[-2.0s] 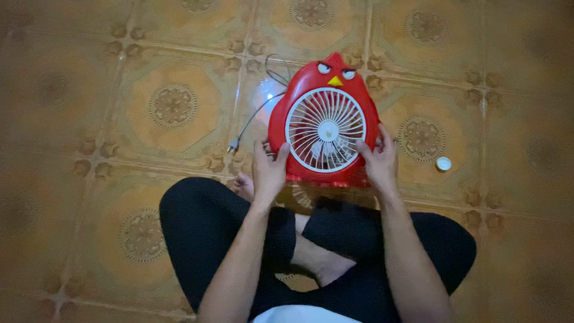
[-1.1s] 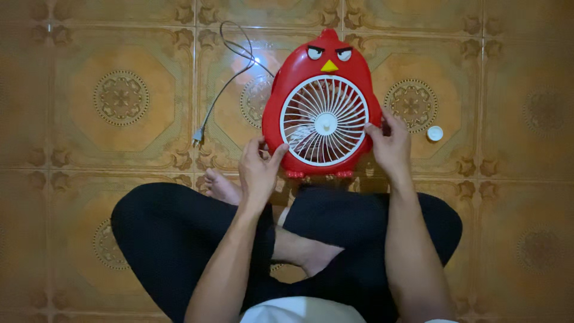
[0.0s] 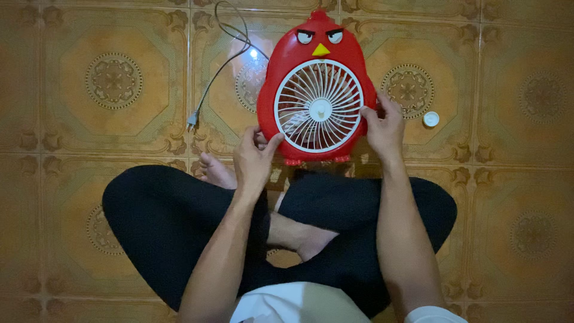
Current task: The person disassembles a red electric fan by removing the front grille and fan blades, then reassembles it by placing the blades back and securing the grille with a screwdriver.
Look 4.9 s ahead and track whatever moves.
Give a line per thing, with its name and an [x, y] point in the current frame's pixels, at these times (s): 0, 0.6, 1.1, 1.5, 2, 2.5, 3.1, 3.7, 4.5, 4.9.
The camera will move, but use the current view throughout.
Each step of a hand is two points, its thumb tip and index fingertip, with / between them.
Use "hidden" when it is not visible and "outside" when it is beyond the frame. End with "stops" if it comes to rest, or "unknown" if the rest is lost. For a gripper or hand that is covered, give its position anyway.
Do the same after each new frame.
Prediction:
left hand: [280, 136]/[264, 131] [281, 135]/[263, 130] [280, 136]/[261, 131] [280, 134]/[262, 129] [281, 133]/[261, 132] [281, 134]/[256, 121] [274, 128]/[258, 115] [271, 128]/[258, 112] [272, 131]/[260, 115] [267, 126]/[257, 114]

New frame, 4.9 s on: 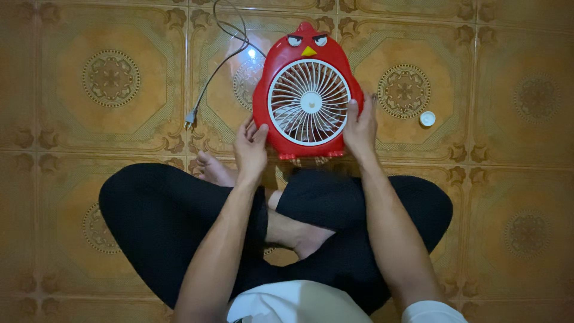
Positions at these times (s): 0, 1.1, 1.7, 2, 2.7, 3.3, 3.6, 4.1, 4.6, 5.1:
red bird-shaped electric fan: [308, 93] [292, 90] [288, 94] [290, 94] [280, 98] [278, 98] [279, 97] [278, 96] [286, 95] [278, 97]
left hand: [264, 126]/[254, 114] [285, 145]/[274, 148] [248, 136]/[242, 131] [252, 132]/[236, 131] [248, 130]/[234, 123] [274, 141]/[241, 132] [257, 134]/[232, 124] [268, 124]/[221, 105] [259, 111]/[235, 74] [313, 140]/[309, 109]
right hand: [353, 100]/[361, 89] [330, 117]/[340, 112] [338, 108]/[335, 111] [338, 110]/[334, 115] [334, 114]/[334, 109] [330, 115]/[333, 112] [325, 119]/[336, 102] [306, 136]/[310, 133] [332, 112]/[325, 118] [316, 133]/[309, 137]

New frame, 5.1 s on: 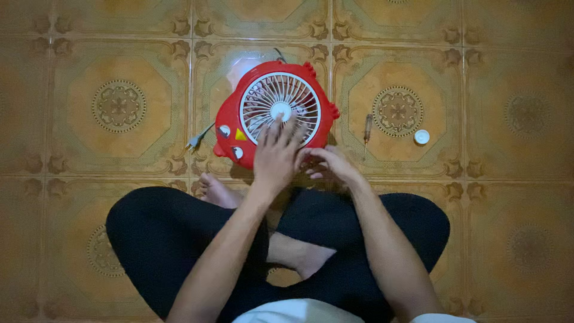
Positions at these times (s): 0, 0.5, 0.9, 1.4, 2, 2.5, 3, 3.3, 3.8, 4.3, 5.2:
red bird-shaped electric fan: [275, 115] [273, 115] [272, 113] [273, 113] [268, 121] [268, 124] [267, 125] [272, 123] [275, 118] [280, 128] [296, 136]
left hand: [308, 153]/[303, 124] [297, 161]/[309, 142] [301, 168]/[303, 147] [294, 165]/[304, 146] [312, 172]/[315, 135] [310, 170]/[318, 138] [308, 167]/[319, 139] [268, 165]/[294, 133] [250, 143]/[256, 122] [241, 129]/[216, 92] [249, 123]/[245, 114]
right hand: [312, 147]/[306, 152] [337, 122]/[333, 119] [330, 124]/[327, 132] [330, 123]/[325, 129] [320, 148]/[315, 156] [333, 129]/[326, 136] [328, 128]/[332, 130] [295, 177]/[301, 141] [311, 168]/[304, 141] [323, 155]/[326, 127] [349, 124]/[348, 125]

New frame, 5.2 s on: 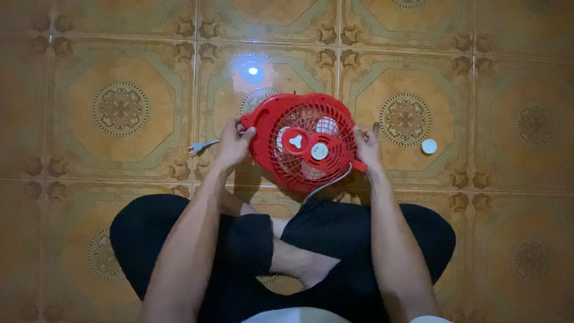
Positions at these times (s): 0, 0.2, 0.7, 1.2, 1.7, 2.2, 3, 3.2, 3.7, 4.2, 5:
red bird-shaped electric fan: [300, 141] [300, 145] [291, 139] [295, 109] [301, 95] [307, 105] stops
tiny metal screw: hidden hidden hidden hidden hidden hidden [435, 157] [437, 155] [430, 154] [422, 149] [331, 164]
left hand: [253, 128]/[249, 119] [252, 131]/[246, 126] [244, 127]/[223, 123] [303, 153]/[269, 116] [275, 137]/[265, 109] [395, 161]/[397, 150] [433, 160]/[433, 153] [431, 160]/[434, 151] [429, 157]/[428, 150] [428, 156]/[427, 149] [322, 170]/[323, 165]
right hand: [356, 129]/[354, 131] [355, 132]/[351, 129] [348, 135]/[349, 124] [341, 140]/[342, 134] [333, 148]/[334, 142] [419, 142]/[421, 138] [437, 161]/[434, 160] [440, 158]/[436, 158] [435, 156]/[430, 157] [426, 148]/[420, 151] [334, 164]/[337, 161]

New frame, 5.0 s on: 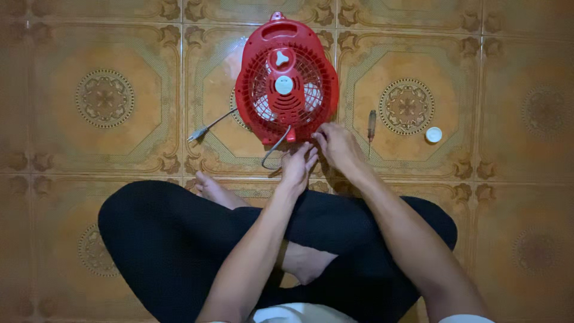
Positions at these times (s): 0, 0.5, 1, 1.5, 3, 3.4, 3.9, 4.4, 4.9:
red bird-shaped electric fan: [286, 83] [287, 82] [289, 82] [289, 83] [295, 88] stops
small brown-handled screwdriver: [371, 130] [371, 130] [377, 117] [345, 116] hidden hidden hidden hidden hidden
right hand: [316, 135]/[320, 133] [335, 122]/[336, 118] [368, 125]/[382, 118] [333, 121]/[346, 112] [328, 148]/[331, 142] [330, 146]/[328, 139] [331, 150]/[328, 137] [328, 145]/[330, 139] [327, 141]/[327, 136]

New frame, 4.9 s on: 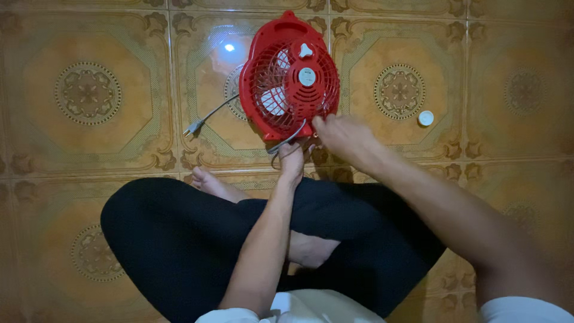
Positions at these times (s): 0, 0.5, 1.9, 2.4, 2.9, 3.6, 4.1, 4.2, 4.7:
right hand: [325, 132]/[325, 126] [326, 127]/[334, 128] [334, 136]/[338, 138] [330, 129]/[335, 131] [329, 137]/[332, 139] [330, 135]/[336, 138] [322, 138]/[328, 140] [320, 138]/[326, 139] [331, 135]/[335, 138]

